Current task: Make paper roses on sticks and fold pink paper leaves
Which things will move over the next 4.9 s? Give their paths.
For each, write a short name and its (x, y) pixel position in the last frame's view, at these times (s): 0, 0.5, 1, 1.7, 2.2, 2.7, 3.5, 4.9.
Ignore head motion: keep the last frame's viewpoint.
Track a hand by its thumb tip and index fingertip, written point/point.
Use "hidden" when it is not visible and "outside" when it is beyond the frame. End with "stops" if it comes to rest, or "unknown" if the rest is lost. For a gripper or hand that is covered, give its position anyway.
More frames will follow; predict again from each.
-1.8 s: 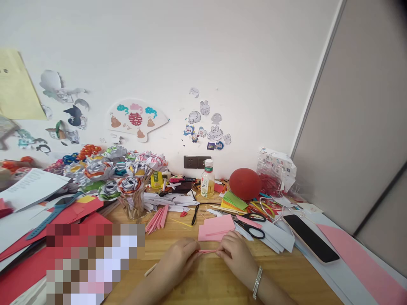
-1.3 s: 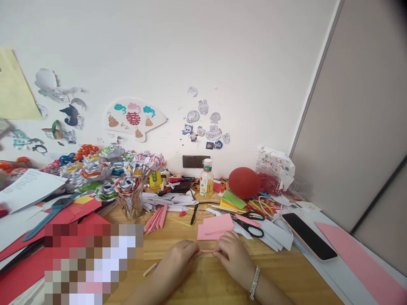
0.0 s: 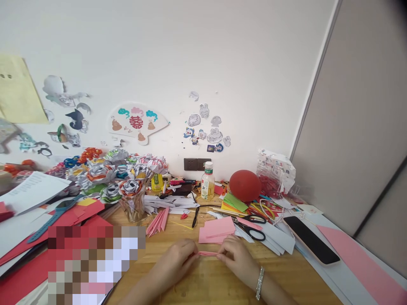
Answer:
folded pink paper leaf: (207, 253) (161, 218) hidden hidden hidden hidden hidden hidden
pink paper sheet: (219, 226) (219, 227) (219, 231) (219, 232) (207, 255) (205, 265) (204, 266) (210, 258)
left hand: (196, 252)/(195, 261) (157, 227)/(159, 226) (173, 240)/(174, 238) (191, 257)/(198, 249) (195, 259)/(198, 252) (215, 299)/(214, 281) (215, 301)/(214, 276) (201, 295)/(203, 258)
right hand: (218, 254)/(219, 259) (228, 243)/(219, 232) (226, 239)/(222, 244) (225, 241)/(221, 240) (217, 254)/(219, 263) (214, 262)/(210, 268) (215, 259)/(209, 262) unknown

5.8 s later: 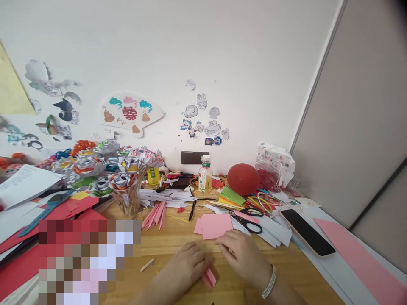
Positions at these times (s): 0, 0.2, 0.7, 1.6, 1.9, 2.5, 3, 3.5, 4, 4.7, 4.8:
pink paper sheet: (207, 274) (209, 273) (204, 259) (205, 256) (205, 255) (205, 254) (206, 257) (205, 254) (205, 264) (200, 252) (201, 250)
left hand: (209, 265)/(215, 265) (208, 266)/(210, 269) (202, 269)/(201, 279) (202, 265)/(203, 271) (201, 263)/(203, 270) (200, 262)/(204, 263) (199, 261)/(204, 261) (201, 263)/(199, 253) (196, 254)/(212, 242) (192, 254)/(199, 247) (192, 260)/(200, 255)
right hand: (222, 248)/(215, 251) (220, 264)/(209, 267) (214, 273)/(208, 277) (212, 269)/(210, 269) (211, 266)/(212, 268) (214, 280)/(207, 284) (221, 275)/(211, 276) (215, 289)/(205, 288) (218, 287)/(210, 285) (206, 271)/(201, 267) (207, 268)/(204, 259)

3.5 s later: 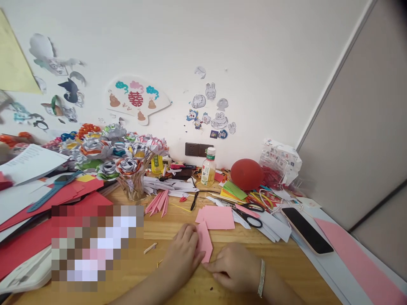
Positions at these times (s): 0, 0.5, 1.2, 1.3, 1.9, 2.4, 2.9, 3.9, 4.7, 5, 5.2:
pink paper sheet: (204, 242) (205, 252) (200, 240) (201, 238) (205, 244) (205, 241) (206, 246) (203, 242) (204, 240) stops
left hand: (200, 250)/(198, 241) (196, 242)/(212, 232) (193, 241)/(199, 236) (192, 246)/(200, 243) (191, 256)/(197, 254) (195, 257)/(197, 260) (202, 257)/(201, 264) (204, 256)/(205, 261) (203, 247)/(204, 253) (201, 247)/(199, 249) (201, 245)/(197, 245)
right hand: (213, 275)/(203, 273) (216, 273)/(209, 270) (205, 258)/(201, 254) (206, 255)/(204, 247) (216, 254)/(207, 250) (211, 252)/(209, 250) (215, 269)/(210, 258) (208, 252)/(206, 253) (203, 250)/(208, 249) (203, 248)/(207, 247) (204, 245)/(208, 246)

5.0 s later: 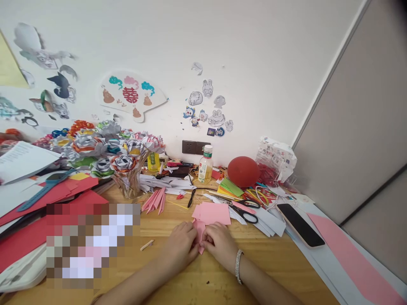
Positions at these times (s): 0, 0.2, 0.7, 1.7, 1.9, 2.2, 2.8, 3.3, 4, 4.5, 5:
left hand: (198, 243)/(196, 245) (197, 241)/(194, 241) (197, 238)/(194, 240) (197, 239)/(193, 238) (197, 240)/(194, 238) (197, 240)/(193, 236) (190, 230)/(199, 225) (187, 236)/(194, 230) (189, 239)/(190, 243) (189, 236)/(187, 238) (189, 238)/(187, 241)
right hand: (200, 244)/(204, 243) (201, 241)/(205, 242) (207, 237)/(205, 246) (208, 260)/(199, 258) (210, 248)/(204, 245) (206, 258)/(197, 255) (212, 256)/(209, 254) (212, 241)/(213, 241) (211, 240)/(213, 243) (208, 238)/(206, 239) (218, 247)/(206, 245)

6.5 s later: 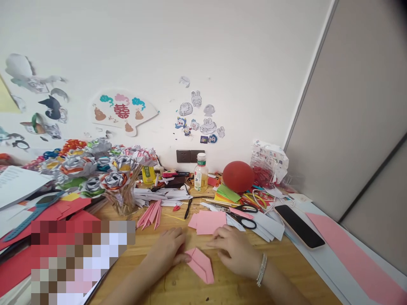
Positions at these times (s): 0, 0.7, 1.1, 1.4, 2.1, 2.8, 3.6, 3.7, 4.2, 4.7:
pink paper sheet: (200, 264) (203, 256) (202, 254) (202, 251) (202, 251) (202, 250) (201, 250) (200, 249) (198, 247) (206, 245)
left hand: (193, 257)/(183, 251) (194, 264)/(192, 263) (191, 255)/(190, 259) (189, 255)/(192, 258) (192, 253)/(196, 253) (187, 261)/(197, 259) (190, 255)/(192, 260) (190, 251)/(192, 259) (191, 245)/(193, 246) (202, 272)/(204, 241)
right hand: (220, 254)/(205, 253) (206, 270)/(210, 259) (211, 258)/(211, 257) (213, 258)/(212, 258) (211, 250)/(213, 253) (218, 255)/(210, 257) (208, 251)/(206, 255) (209, 248)/(206, 253) (202, 253)/(198, 248) (214, 268)/(210, 243)

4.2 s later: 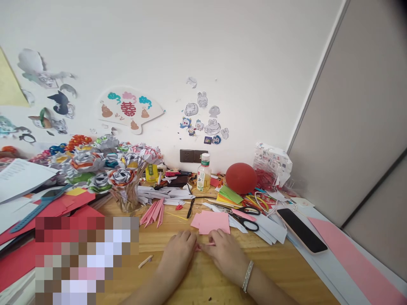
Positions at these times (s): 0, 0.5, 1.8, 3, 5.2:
pink paper sheet: (214, 223) (214, 223) (214, 223) (214, 223) (203, 250)
left hand: (194, 244)/(195, 246) (204, 272)/(206, 241) (190, 246)/(192, 252) (187, 235)/(189, 244) unknown
right hand: (204, 253)/(200, 248) (216, 269)/(212, 243) (214, 248)/(211, 250) (215, 241)/(210, 242) (209, 257)/(209, 259)

